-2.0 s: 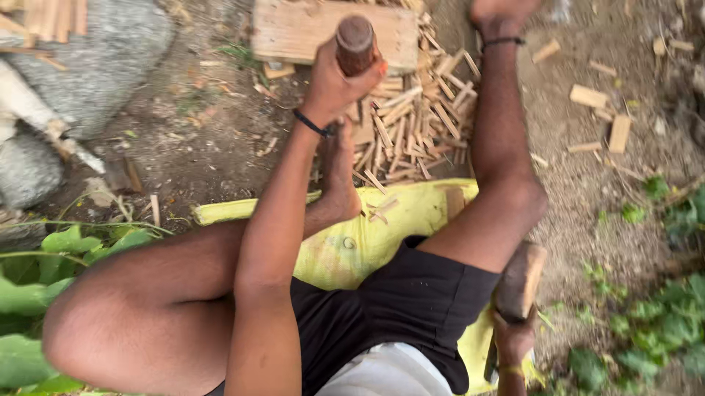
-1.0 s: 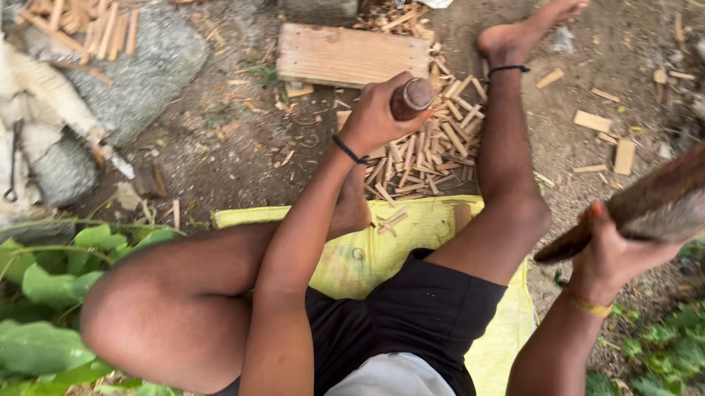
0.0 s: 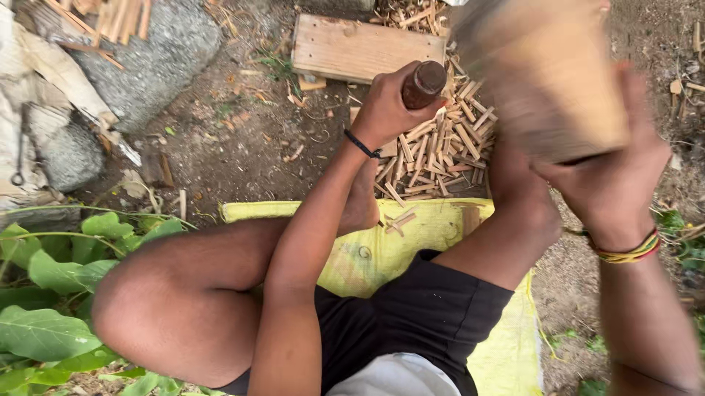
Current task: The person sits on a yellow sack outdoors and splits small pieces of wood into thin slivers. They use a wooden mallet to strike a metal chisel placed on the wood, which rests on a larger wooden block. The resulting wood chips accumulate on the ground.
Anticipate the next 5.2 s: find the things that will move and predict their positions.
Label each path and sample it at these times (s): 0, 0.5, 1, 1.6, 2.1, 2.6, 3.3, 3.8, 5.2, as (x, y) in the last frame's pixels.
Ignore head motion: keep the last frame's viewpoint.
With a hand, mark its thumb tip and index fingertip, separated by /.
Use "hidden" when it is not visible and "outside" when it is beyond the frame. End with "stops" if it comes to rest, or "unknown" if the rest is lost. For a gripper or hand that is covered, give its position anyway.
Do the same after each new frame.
wooden mallet with dark handle: (551, 88) (596, 80) (540, 89) (618, 106) (614, 118) (607, 118) (599, 124) (605, 129) (606, 107)
metal chisel with round wooden handle: (416, 92) (402, 87) (397, 112) (404, 108) (408, 112) (363, 68) (427, 127) (402, 117) (396, 112)
left hand: (442, 107)/(430, 77) (428, 102)/(417, 76) (423, 120)/(417, 101) (436, 118)/(424, 93) (439, 133)/(431, 103) (388, 70)/(382, 68) (449, 142)/(444, 115) (432, 127)/(417, 102) (425, 125)/(415, 102)
right hand: (524, 158)/(604, 78) (538, 137)/(646, 57) (516, 151)/(613, 82) (546, 157)/(623, 127) (544, 163)/(605, 133) (535, 164)/(606, 135) (533, 163)/(604, 136) (530, 169)/(590, 146) (540, 162)/(643, 110)

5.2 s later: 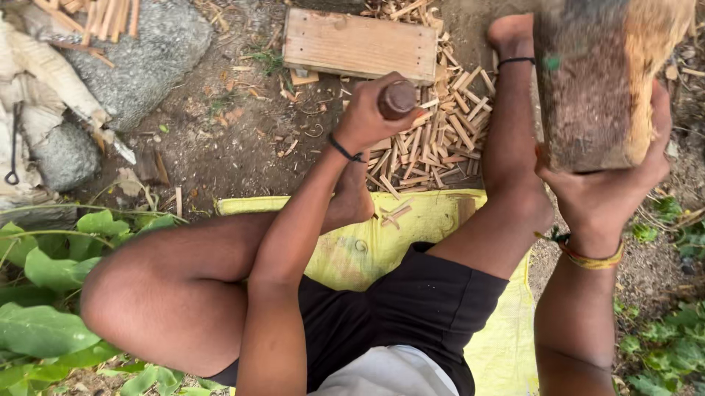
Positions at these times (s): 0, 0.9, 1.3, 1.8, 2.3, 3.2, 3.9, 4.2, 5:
wooden mallet with dark handle: (600, 93) (603, 120) (452, 104) (479, 90) (485, 155) (446, 170) stops
metal chisel with round wooden handle: (392, 105) (393, 99) (378, 101) (360, 102) (344, 103) (296, 97) (315, 102) (312, 98) (383, 98)
left hand: (421, 117)/(411, 94) (424, 109)/(407, 90) (413, 110)/(403, 69) (392, 120)/(383, 88) (376, 100)/(364, 92) (330, 82)/(311, 75) (346, 90)/(330, 82) (343, 89)/(329, 81) (409, 99)/(399, 87)
right hand: (536, 152)/(640, 97) (551, 161)/(660, 116) (492, 157)/(524, 70) (479, 155)/(513, 65) (461, 211)/(498, 170) (368, 135)/(366, 125) (365, 126)/(363, 118) (368, 127)/(367, 114) (465, 198)/(478, 180)

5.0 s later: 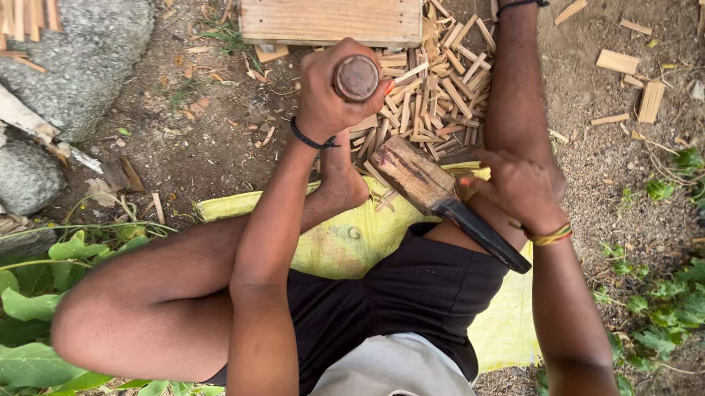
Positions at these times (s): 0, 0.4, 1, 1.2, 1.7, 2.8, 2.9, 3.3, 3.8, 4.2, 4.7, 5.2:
wooden mallet with dark handle: (432, 192) (436, 185) (485, 160) (621, 126) (419, 107) (551, 218) (562, 245) (528, 277) (528, 269) stops
metal chisel with round wooden handle: (355, 82) (353, 83) (328, 55) (342, 55) hidden (353, 87) (368, 88) (437, 109) (405, 94) (263, 142) (251, 144) (270, 137)
left hand: (387, 81)/(373, 67) (390, 91)/(375, 74) (366, 55)/(351, 50) (382, 65)/(365, 56) (373, 84)/(363, 59) (380, 92)/(372, 85) (397, 89)/(388, 78) (476, 123)/(463, 113) (448, 103)/(439, 95) (242, 126)/(241, 123) (217, 131)/(223, 130) (246, 121)/(249, 120)
right hand: (462, 182)/(476, 158) (438, 227)/(467, 172) (485, 209)/(516, 150) (526, 194)/(573, 126) (479, 173)/(525, 64) (517, 251)/(548, 241) (527, 277)/(554, 283) (499, 292)/(524, 297) (512, 297)/(526, 302) (466, 192)/(478, 183) (338, 102)/(334, 81) (371, 140)/(387, 120)

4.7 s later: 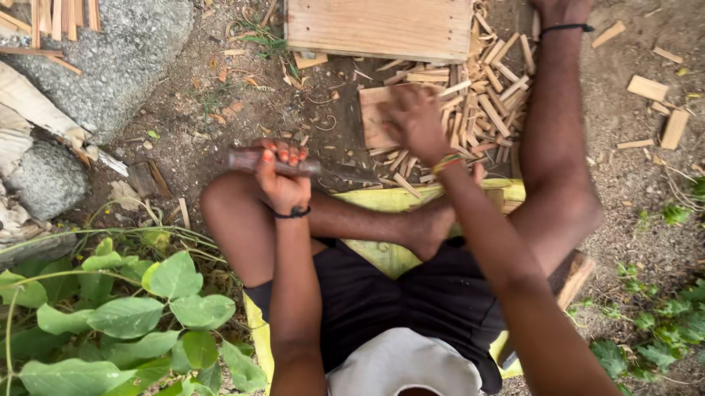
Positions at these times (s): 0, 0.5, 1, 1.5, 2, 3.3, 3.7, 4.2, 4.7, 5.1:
metal chisel with round wooden handle: (297, 167) (318, 162) (314, 167) (319, 170) (305, 175) (341, 196) (330, 224) outside outside (291, 289)
small flat wood piece: hidden hidden hidden hidden hidden (573, 155) (612, 208) (568, 283) (480, 174) (400, 114)
left hand: (265, 154)/(270, 151) (296, 146)/(297, 143) (290, 156)/(289, 152) (307, 154)/(305, 151) (296, 159)/(292, 155) (340, 180)/(331, 170) (356, 217)/(340, 200) outside/(333, 369) outside (352, 290)/(335, 283)
right hand: (382, 124)/(380, 103) (411, 163)/(429, 145) (423, 159)/(426, 128) (666, 200)/(666, 191) (528, 156)/(525, 153) (576, 170)/(586, 154) (598, 216)/(631, 207) (565, 276)/(588, 275) (462, 186)/(471, 161) (397, 127)/(401, 128)

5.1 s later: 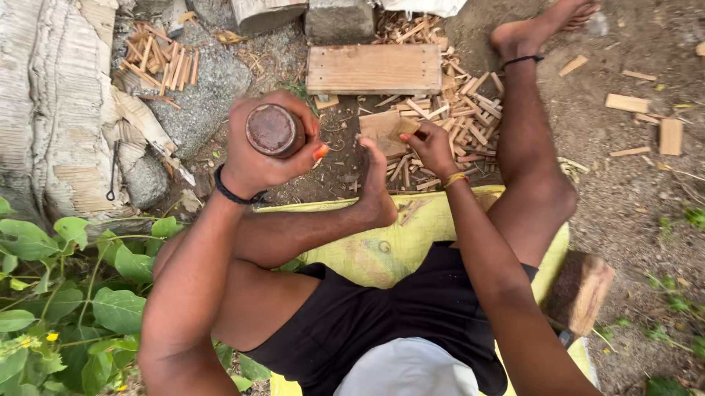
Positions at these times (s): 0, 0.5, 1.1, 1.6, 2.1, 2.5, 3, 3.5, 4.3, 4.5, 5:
wooden mallet with dark handle: (575, 299) (575, 299) (575, 299) (575, 299) (575, 299) (580, 311) (655, 303) outside (474, 68) (522, 47) (488, 63)
metal chisel with round wooden handle: (280, 134) (296, 110) (326, 102) (358, 76) (396, 102) (396, 98) (393, 78) (400, 87) (413, 98) (416, 101) (405, 90)
small flat wood piece: (407, 129) (385, 134) (388, 132) hidden hidden hidden hidden hidden hidden hidden hidden
left hand: (319, 149)/(306, 136) (329, 122)/(318, 110) (351, 118)/(338, 99) (392, 79)/(381, 68) (423, 103)/(412, 92) (423, 94)/(407, 83) (421, 77)/(410, 69) (426, 93)/(416, 78) (437, 113)/(428, 85) (437, 106)/(429, 79) (430, 108)/(417, 81)
right hand: (404, 138)/(409, 140) (394, 139)/(387, 128) (391, 137)/(386, 128) (566, 177)/(572, 171) (590, 312)/(605, 324) (540, 328)/(611, 331) (601, 310)/(619, 310) outside (503, 111)/(540, 25) (506, 98)/(564, 14) (509, 115)/(556, 31)

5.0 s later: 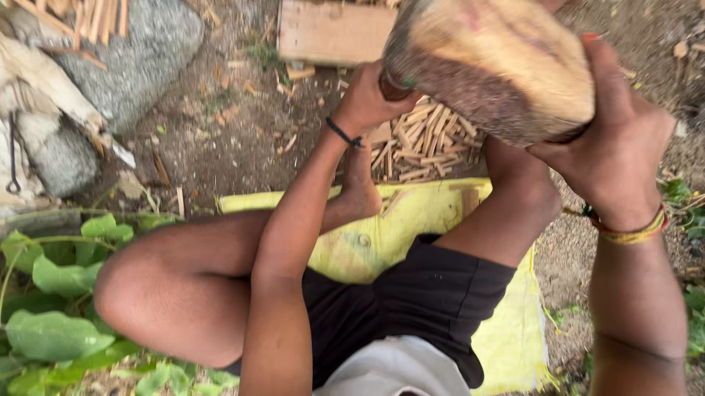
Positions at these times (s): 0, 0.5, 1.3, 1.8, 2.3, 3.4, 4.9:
wooden mallet with dark handle: (501, 75) (459, 84) (459, 52) (445, 64) (407, 98) (579, 89) (536, 104)
metal chisel with round wooden handle: (392, 86) (384, 112) (380, 114) (383, 114) hidden (364, 86) (384, 112)
left hand: (419, 108)/(405, 76) (405, 118)/(397, 103) (400, 123)/(388, 90) (398, 124)/(388, 107) (380, 140)/(374, 118) (396, 86)/(384, 83) (419, 123)/(408, 99)
right hand: (517, 134)/(594, 56) (507, 134)/(522, 52) (490, 123)/(547, 36) (475, 130)/(536, 30) (452, 145)/(474, 65) (510, 151)/(552, 121) (481, 168)/(509, 150)

